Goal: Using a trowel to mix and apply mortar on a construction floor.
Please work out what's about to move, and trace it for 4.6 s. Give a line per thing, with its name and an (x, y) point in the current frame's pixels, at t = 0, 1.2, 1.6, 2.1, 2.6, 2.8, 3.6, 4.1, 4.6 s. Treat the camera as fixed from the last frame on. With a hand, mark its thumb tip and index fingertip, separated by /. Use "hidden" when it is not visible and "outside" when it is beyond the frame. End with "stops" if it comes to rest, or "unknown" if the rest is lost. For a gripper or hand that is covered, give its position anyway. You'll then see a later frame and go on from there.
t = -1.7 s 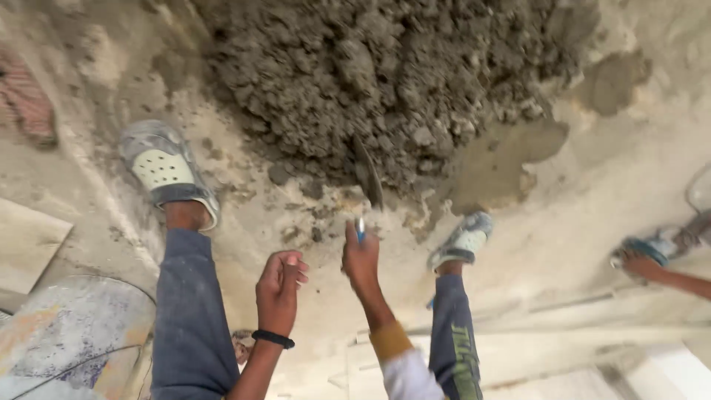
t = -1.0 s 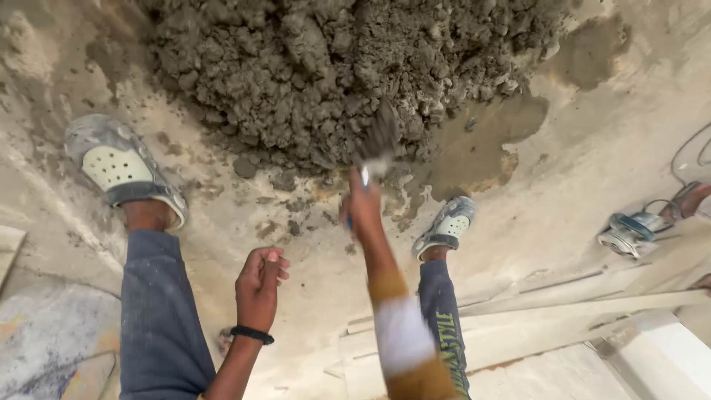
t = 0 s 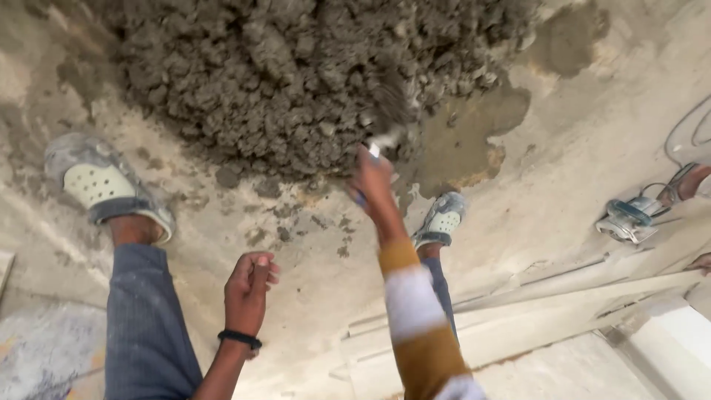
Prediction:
trowel with blue handle: (384, 124) (413, 140) (387, 136) (413, 159) (437, 162) (386, 135) (418, 158) (410, 157) (402, 127)
right hand: (362, 153)/(362, 165) (381, 163)/(380, 177) (371, 171)/(367, 183) (383, 177)/(380, 187) (412, 173)/(411, 192) (370, 146)/(368, 162) (392, 178)/(396, 199) (386, 183)/(386, 201) (372, 154)/(372, 167)

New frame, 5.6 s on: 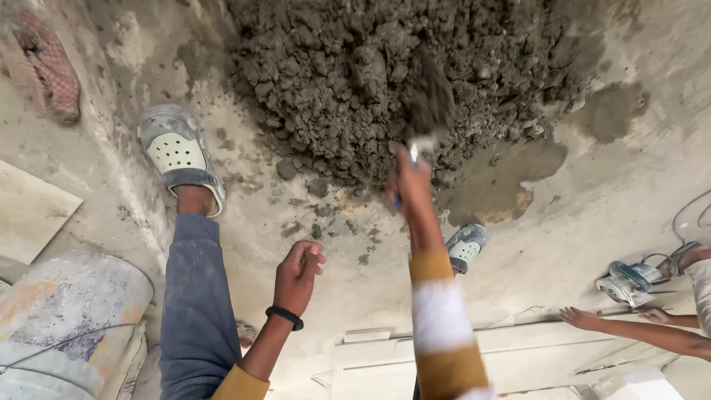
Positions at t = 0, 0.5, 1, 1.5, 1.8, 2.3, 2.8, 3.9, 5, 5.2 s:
trowel with blue handle: (425, 117) (393, 117) (374, 102) (375, 110) (378, 159) (364, 178) (373, 246) (298, 206) (434, 185) (416, 145)
left hand: (314, 253)/(319, 255) (310, 254)/(316, 255) (297, 254)/(304, 252) (295, 253)/(303, 254) (296, 255)/(304, 255) (301, 259)/(307, 260) (305, 260)/(311, 260) (299, 266)/(304, 267) (314, 257)/(319, 260) (315, 257)/(319, 259)
right hand: (399, 149)/(397, 162) (367, 150)/(367, 168) (372, 142)/(383, 152) (366, 151)/(373, 166) (363, 189)/(368, 200) (354, 205)/(357, 217) (363, 274)/(371, 276) (299, 236)/(307, 248) (412, 219)/(415, 222) (391, 178)/(390, 179)

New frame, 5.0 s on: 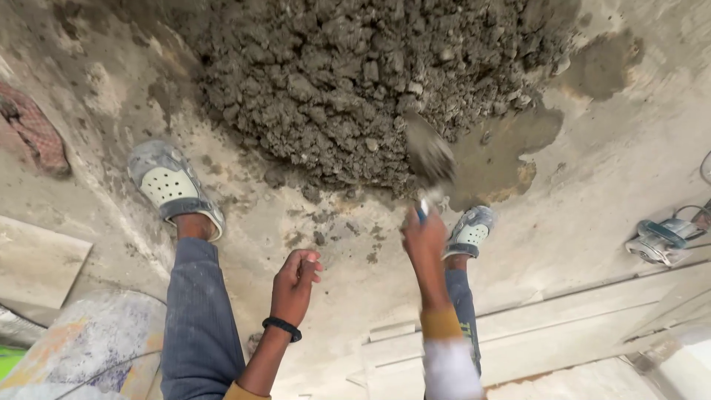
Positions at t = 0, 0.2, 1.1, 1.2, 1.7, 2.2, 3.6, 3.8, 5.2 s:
trowel with blue handle: (429, 167) (405, 127) (414, 109) (420, 104) (525, 157) (536, 56) (497, 81) (495, 85) outside
left hand: (311, 257)/(317, 259) (312, 256)/(318, 257) (314, 254)/(320, 258) (314, 255)/(319, 259) (310, 253)/(314, 257) (286, 302)/(292, 293) (340, 254)/(344, 256) (338, 254)/(338, 255) (306, 300)/(310, 297)
right hand: (410, 204)/(415, 208) (384, 165)/(384, 167) (391, 152)/(400, 156) (398, 147)/(404, 150) (508, 192)/(511, 201) (526, 100)/(527, 105) (487, 122)/(488, 132) (479, 130)/(484, 139) (501, 69)/(519, 77)

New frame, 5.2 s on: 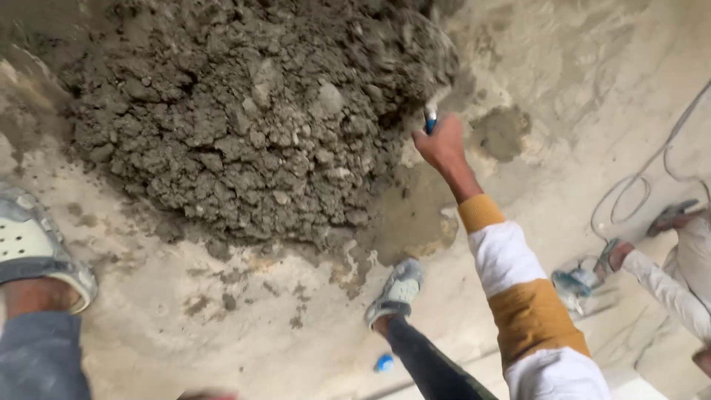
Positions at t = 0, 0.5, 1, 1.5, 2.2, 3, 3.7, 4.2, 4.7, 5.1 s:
trowel with blue handle: (433, 72) (360, 147) (428, 145) (442, 14) (339, 85) (274, 110) (344, 191) (281, 255) (270, 125) (270, 125)
left hand: (217, 388)/(225, 383) (257, 331)/(260, 330) (232, 346)/(236, 343) unknown
right hand: (418, 133)/(436, 141) (348, 202)/(363, 189) (429, 193)/(436, 192) (440, 71)/(444, 82) (379, 155)/(388, 151) (295, 176)/(304, 160) (330, 230)/(340, 230) (283, 287)/(287, 293) (358, 306)/(360, 301) (387, 331)/(368, 321)

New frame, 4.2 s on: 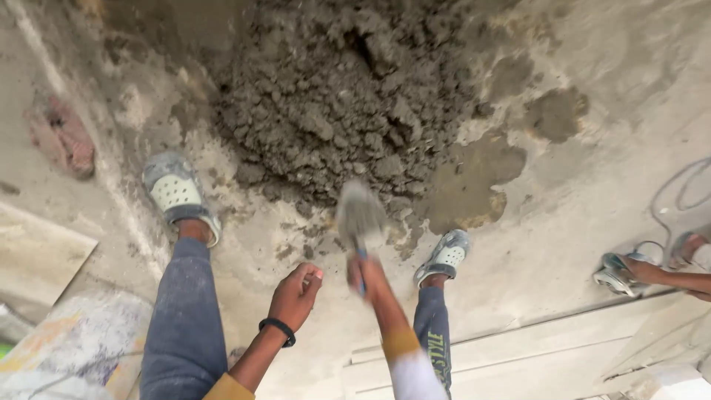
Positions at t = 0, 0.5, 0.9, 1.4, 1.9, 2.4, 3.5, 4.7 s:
trowel with blue handle: (361, 228) (371, 133) stops
cement-stained plastic mug: hidden hidden hidden hidden hidden (35, 271) (104, 322) outside
left hand: (321, 277)/(318, 277) (324, 274)/(316, 274) (367, 290)/(352, 293) (379, 311)/(369, 313) (407, 365)/(405, 369) (396, 382)/(400, 378) (341, 370)/(358, 365) outside
right hand: (354, 257)/(357, 261) (410, 280)/(410, 279) (431, 311)/(414, 302) (422, 323)/(410, 314) (519, 311)/(504, 306) (427, 306)/(438, 291) (146, 326)/(157, 313) outside

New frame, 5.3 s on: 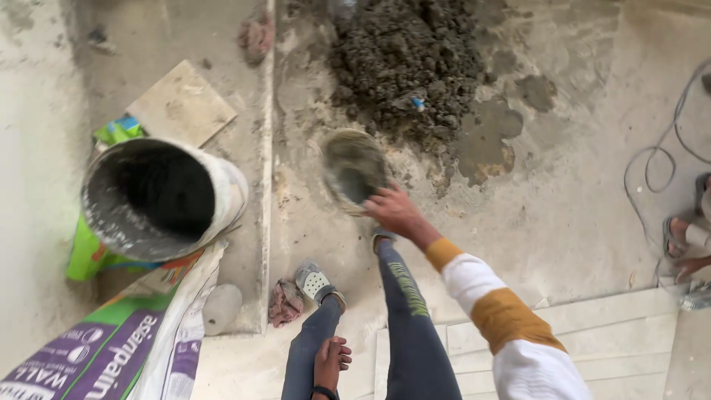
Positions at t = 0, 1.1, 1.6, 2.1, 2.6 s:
cement-stained plastic mug: (355, 171) (467, 128) (472, 156) (478, 134) (479, 174)
right hand: (366, 214)/(372, 211) (462, 165)/(462, 160) (463, 189)/(467, 185) (465, 168)/(468, 165) (463, 203)/(468, 202)

